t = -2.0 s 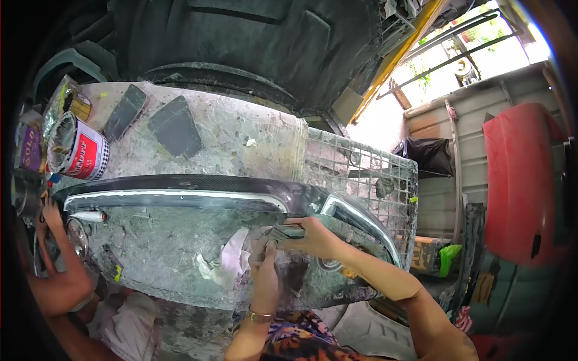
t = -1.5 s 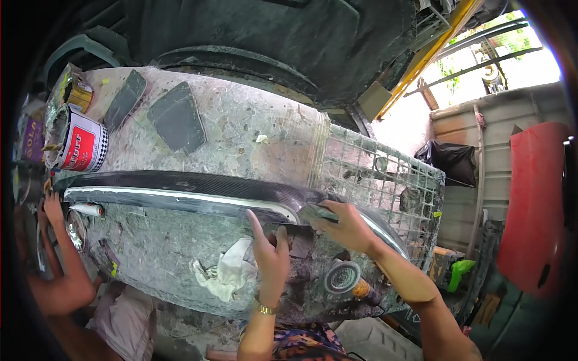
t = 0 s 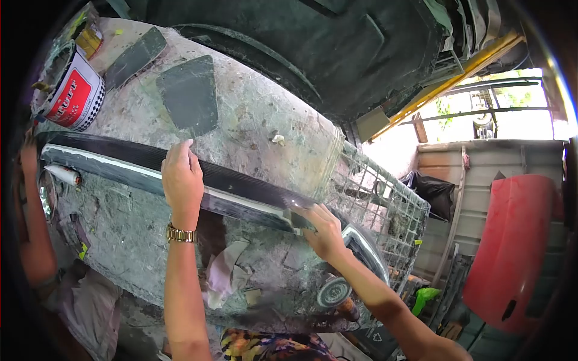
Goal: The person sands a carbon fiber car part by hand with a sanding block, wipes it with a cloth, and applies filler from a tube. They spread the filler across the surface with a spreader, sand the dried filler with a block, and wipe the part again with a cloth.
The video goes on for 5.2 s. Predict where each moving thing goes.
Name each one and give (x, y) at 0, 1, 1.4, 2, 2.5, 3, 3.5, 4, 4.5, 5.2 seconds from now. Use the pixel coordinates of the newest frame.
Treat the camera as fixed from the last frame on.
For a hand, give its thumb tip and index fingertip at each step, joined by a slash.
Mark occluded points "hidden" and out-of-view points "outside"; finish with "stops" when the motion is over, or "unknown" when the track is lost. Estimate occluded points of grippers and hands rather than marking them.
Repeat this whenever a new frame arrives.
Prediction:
sanding block wrapped in gray sandpaper: (301, 219) (299, 218) (282, 210) (290, 214) (289, 215) (287, 215) (286, 213) (311, 198) (287, 213) (330, 183)
right hand: (301, 226)/(293, 203) (296, 224)/(289, 203) (287, 218)/(277, 197) (292, 220)/(281, 198) (292, 222)/(282, 199) (293, 222)/(281, 199) (289, 221)/(277, 198) (305, 205)/(304, 181) (289, 221)/(282, 201) (317, 188)/(320, 174)

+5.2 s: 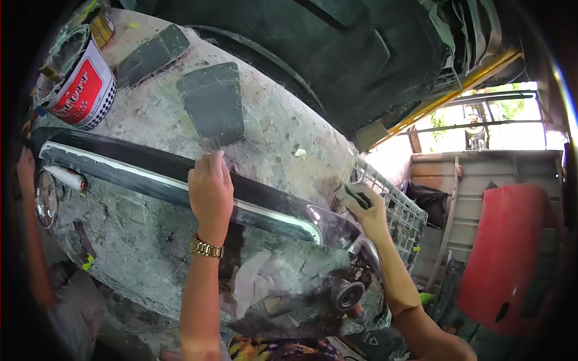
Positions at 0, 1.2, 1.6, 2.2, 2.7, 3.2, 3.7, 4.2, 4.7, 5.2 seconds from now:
sanding block wrapped in gray sandpaper: (352, 197) (306, 222) (296, 219) (320, 226) (321, 227) (321, 226) (352, 204) (410, 227) (384, 230) (359, 237)
left hand: (223, 162)/(222, 152) (222, 158)/(221, 151) (222, 159)/(221, 151) (225, 158)/(223, 152) (225, 157)/(222, 151) (224, 156)/(221, 150) (233, 181)/(218, 156) (371, 259)/(373, 230) (282, 243)/(289, 212) (311, 222)/(305, 208)
right hand: (341, 201)/(343, 188) (307, 229)/(300, 208) (299, 228)/(290, 208) (314, 232)/(314, 216) (315, 228)/(312, 211) (318, 232)/(313, 216) (343, 209)/(340, 196) (401, 227)/(403, 217) (380, 230)/(378, 221) (354, 241)/(352, 231)

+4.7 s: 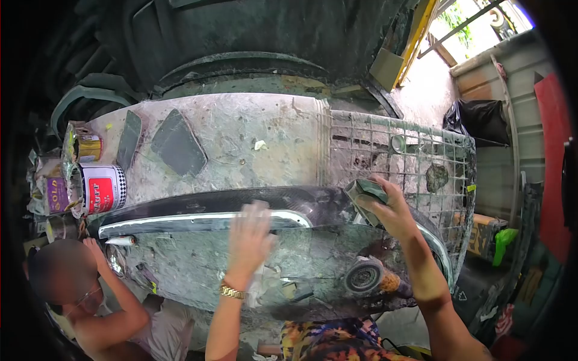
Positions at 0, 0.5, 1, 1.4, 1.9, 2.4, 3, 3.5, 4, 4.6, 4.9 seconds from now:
sanding block wrapped in gray sandpaper: (367, 196) (337, 213) (290, 212) (262, 209) (272, 214) (223, 215) (206, 217) (205, 215) (204, 216) (199, 215) (190, 215)
left hand: (272, 235)/(263, 206) (284, 209)/(272, 199) (231, 185)/(227, 191) (232, 195)/(226, 197) (187, 200)/(183, 200) (179, 197)/(178, 202) (159, 198)/(160, 201) (160, 197)/(160, 202) (160, 197)/(159, 205) (152, 199)/(153, 204) (149, 200)/(148, 206)
right hand: (357, 199)/(357, 186) (328, 220)/(328, 208) (292, 218)/(287, 203) (265, 216)/(263, 201) (276, 224)/(268, 208) (236, 222)/(223, 208) (214, 220)/(202, 210) (212, 221)/(201, 208) (209, 222)/(202, 210) (198, 222)/(190, 210) (194, 222)/(186, 209)

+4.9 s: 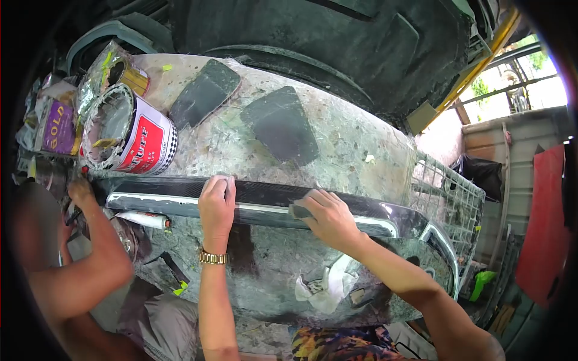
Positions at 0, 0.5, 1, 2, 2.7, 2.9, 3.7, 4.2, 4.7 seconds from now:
sanding block wrapped in gray sandpaper: (301, 209) (279, 207) (249, 204) (267, 203) (221, 199) (233, 201) (349, 159) (456, 183) (481, 214)
left hand: (232, 177)/(226, 185) (209, 173)/(205, 181) (209, 173)/(204, 185) (189, 172)/(185, 182) (186, 173)/(183, 184) (184, 172)/(182, 182) (198, 189)/(168, 176) (396, 253)/(396, 223) (383, 234)/(376, 208)
right hand: (303, 219)/(299, 202) (284, 215)/(279, 200) (259, 210)/(258, 197) (263, 209)/(265, 201) (222, 204)/(223, 193) (233, 207)/(235, 195) (336, 165)/(340, 155) (451, 187)/(447, 174) (477, 218)/(476, 204)

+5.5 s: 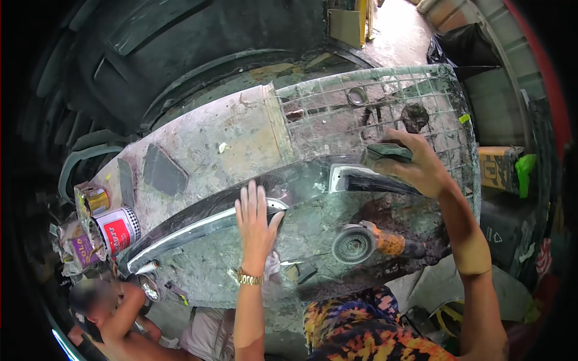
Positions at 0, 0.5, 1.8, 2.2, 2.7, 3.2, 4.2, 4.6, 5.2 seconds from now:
sanding block wrapped in gray sandpaper: (387, 154) (369, 151) (215, 215) (163, 237) (156, 241) (145, 247) (138, 248) (139, 231) (142, 233)
left hand: (281, 211)/(260, 184) (283, 221)/(272, 200) (153, 249)/(141, 245) (151, 247)/(139, 249) (154, 249)/(157, 252) (154, 250)/(157, 250) (156, 250)/(158, 249) (167, 256)/(150, 250) (154, 264)/(140, 256)
right hand: (382, 166)/(376, 145) (360, 163)/(357, 146) (220, 219)/(209, 211) (164, 241)/(160, 234) (156, 245)/(155, 239) (146, 251)/(144, 245) (138, 251)/(137, 243) (140, 236)/(140, 226) (144, 240)/(144, 230)

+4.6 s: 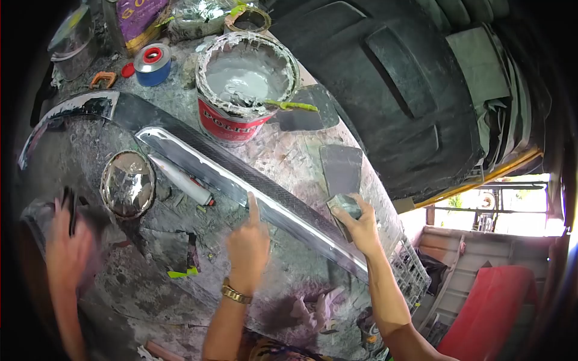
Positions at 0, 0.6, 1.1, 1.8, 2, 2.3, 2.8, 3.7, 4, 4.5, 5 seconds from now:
sanding block wrapped in gray sandpaper: (344, 209) (335, 209) (253, 183) (261, 189) (243, 177) (232, 170) (217, 161) (311, 213) (252, 185) (230, 171) (212, 157)
left hand: (260, 225)/(247, 192) (214, 201)/(219, 171) (186, 167)/(173, 151) (185, 166)/(171, 148) (185, 166)/(172, 150) (184, 166)/(170, 150) (185, 166)/(172, 151) (280, 269)/(286, 249) (172, 128)/(169, 125) (185, 118)/(181, 121) (182, 118)/(178, 123)
right hand: (331, 208)/(335, 198) (322, 212)/(325, 203) (251, 190)/(256, 179) (247, 187)/(250, 179) (238, 182)/(241, 173) (227, 174)/(232, 168) (219, 169)/(223, 161) (302, 219)/(305, 202) (245, 192)/(254, 180) (225, 175)/(229, 168) (207, 163)/(215, 154)

